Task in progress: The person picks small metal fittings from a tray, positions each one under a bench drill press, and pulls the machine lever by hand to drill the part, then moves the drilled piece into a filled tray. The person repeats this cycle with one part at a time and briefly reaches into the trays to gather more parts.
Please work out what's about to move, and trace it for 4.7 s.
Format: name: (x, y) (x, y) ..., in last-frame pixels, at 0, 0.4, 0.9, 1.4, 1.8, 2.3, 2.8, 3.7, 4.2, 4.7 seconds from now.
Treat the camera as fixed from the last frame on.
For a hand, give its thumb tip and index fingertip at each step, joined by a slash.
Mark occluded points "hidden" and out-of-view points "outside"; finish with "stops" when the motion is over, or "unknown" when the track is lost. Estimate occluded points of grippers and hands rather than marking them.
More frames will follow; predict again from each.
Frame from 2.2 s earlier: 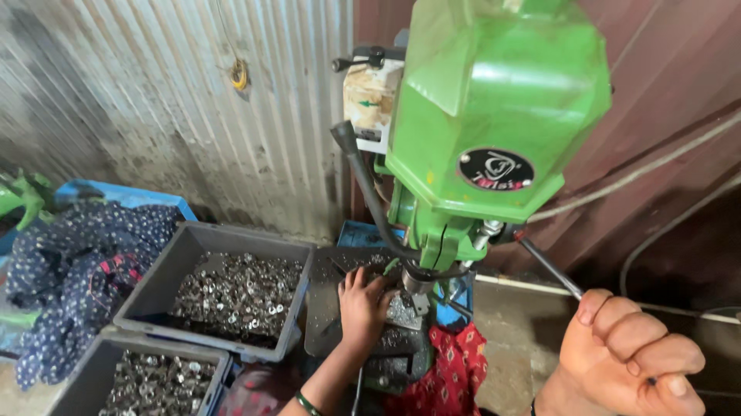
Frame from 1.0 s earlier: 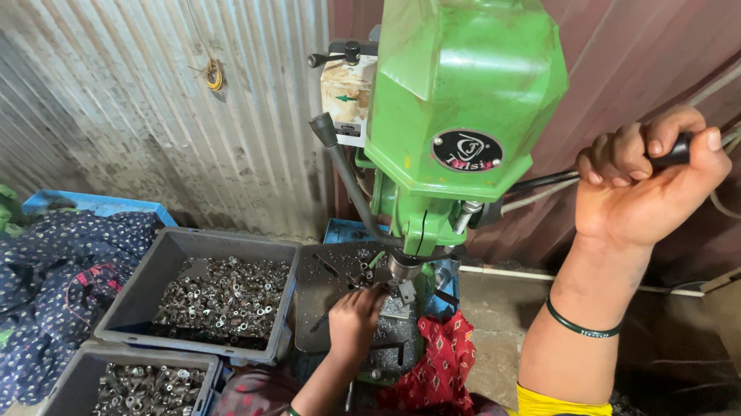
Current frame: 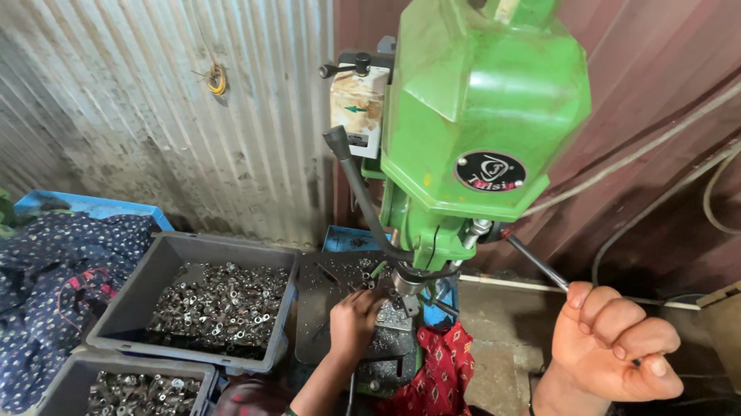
drill press feed lever with black grip: (565, 285) (602, 189) (601, 182) (601, 187) (597, 221) (561, 288) (596, 179) (602, 207) (565, 283) (568, 274)
left hand: (382, 301)/(384, 292) (350, 296)/(351, 279) (357, 334)/(347, 317) (376, 311)/(376, 299) (393, 301)/(385, 287) (372, 295)/(354, 270) (382, 294)/(379, 300) (386, 304)/(382, 294) stops
right hand: (659, 360)/(619, 352) (716, 194)/(660, 213) (722, 164)/(661, 186) (732, 172)/(654, 191) (727, 239)/(655, 246) (652, 368)/(610, 352) (729, 144)/(654, 171) outside/(666, 216) (691, 346)/(626, 339) (684, 349)/(625, 324)

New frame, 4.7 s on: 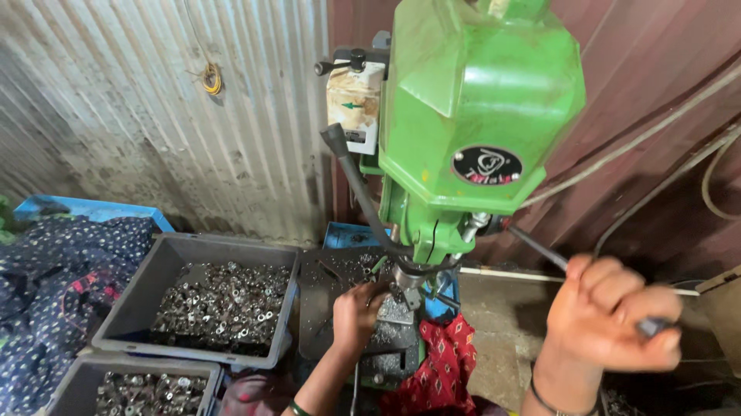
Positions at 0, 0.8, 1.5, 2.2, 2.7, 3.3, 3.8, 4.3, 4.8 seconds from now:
drill press feed lever with black grip: (566, 265) (598, 180) (592, 194) (559, 279) (594, 190) (594, 194) (557, 276) (568, 260) (570, 276)
left hand: (387, 293)/(385, 283) (368, 271)/(366, 250) (392, 299)/(387, 284) (383, 294)/(382, 285) (378, 292)/(376, 292) (388, 305)/(385, 294) (387, 293)/(377, 276) (378, 297)/(371, 279) (385, 298)/(383, 284)
right hand: (680, 335)/(623, 312) (735, 161)/(651, 188) (729, 184)/(647, 206) (648, 356)/(611, 338) (726, 186)/(646, 201) (733, 194)/(646, 209) (649, 354)/(603, 335) (694, 313)/(628, 302) (670, 339)/(620, 336)

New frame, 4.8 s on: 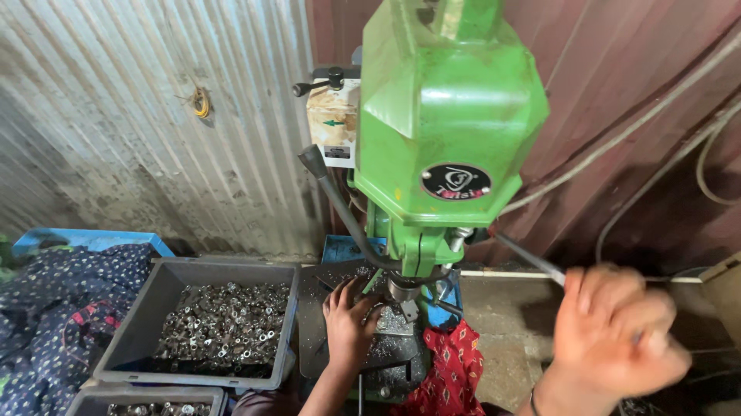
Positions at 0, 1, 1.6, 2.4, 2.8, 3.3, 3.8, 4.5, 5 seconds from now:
drill press feed lever with black grip: (559, 278) (578, 178) (575, 181) (551, 279) (551, 282) (577, 199) (577, 203) (550, 278) (577, 195)
left hand: (382, 310)/(378, 297) (365, 327)/(355, 314) (382, 322)/(378, 305) (380, 311)/(374, 295) (351, 305)/(341, 296) (374, 305)/(372, 299) (381, 315)/(378, 305) (382, 303)/(379, 294) (316, 297)/(304, 273)
right hand: (662, 337)/(614, 336) (695, 153)/(629, 179) (693, 159)/(627, 181) (660, 341)/(616, 328) (641, 360)/(605, 341) (710, 189)/(630, 205) (705, 211)/(630, 219) (651, 359)/(607, 336) (705, 190)/(627, 204)

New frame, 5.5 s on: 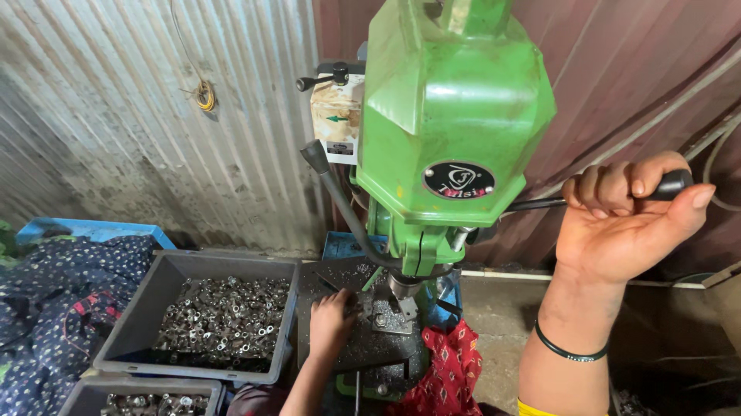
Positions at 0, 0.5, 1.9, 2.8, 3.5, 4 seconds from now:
drill press feed lever with black grip: (582, 200) (580, 200) (584, 209) (567, 247) (564, 255) hidden
small metal fitting: (354, 305) (382, 306) (378, 298) (390, 297) hidden hidden
left hand: (360, 310)/(354, 295) (389, 310)/(379, 299) (370, 303)/(367, 297) (382, 301)/(375, 291) (381, 299)/(374, 289) (212, 352)/(180, 347)
right hand: (711, 200)/(631, 209) (714, 196)/(628, 208) (720, 215)/(631, 224) (696, 308)/(622, 293) (666, 315)/(613, 303) (490, 241)/(458, 250)

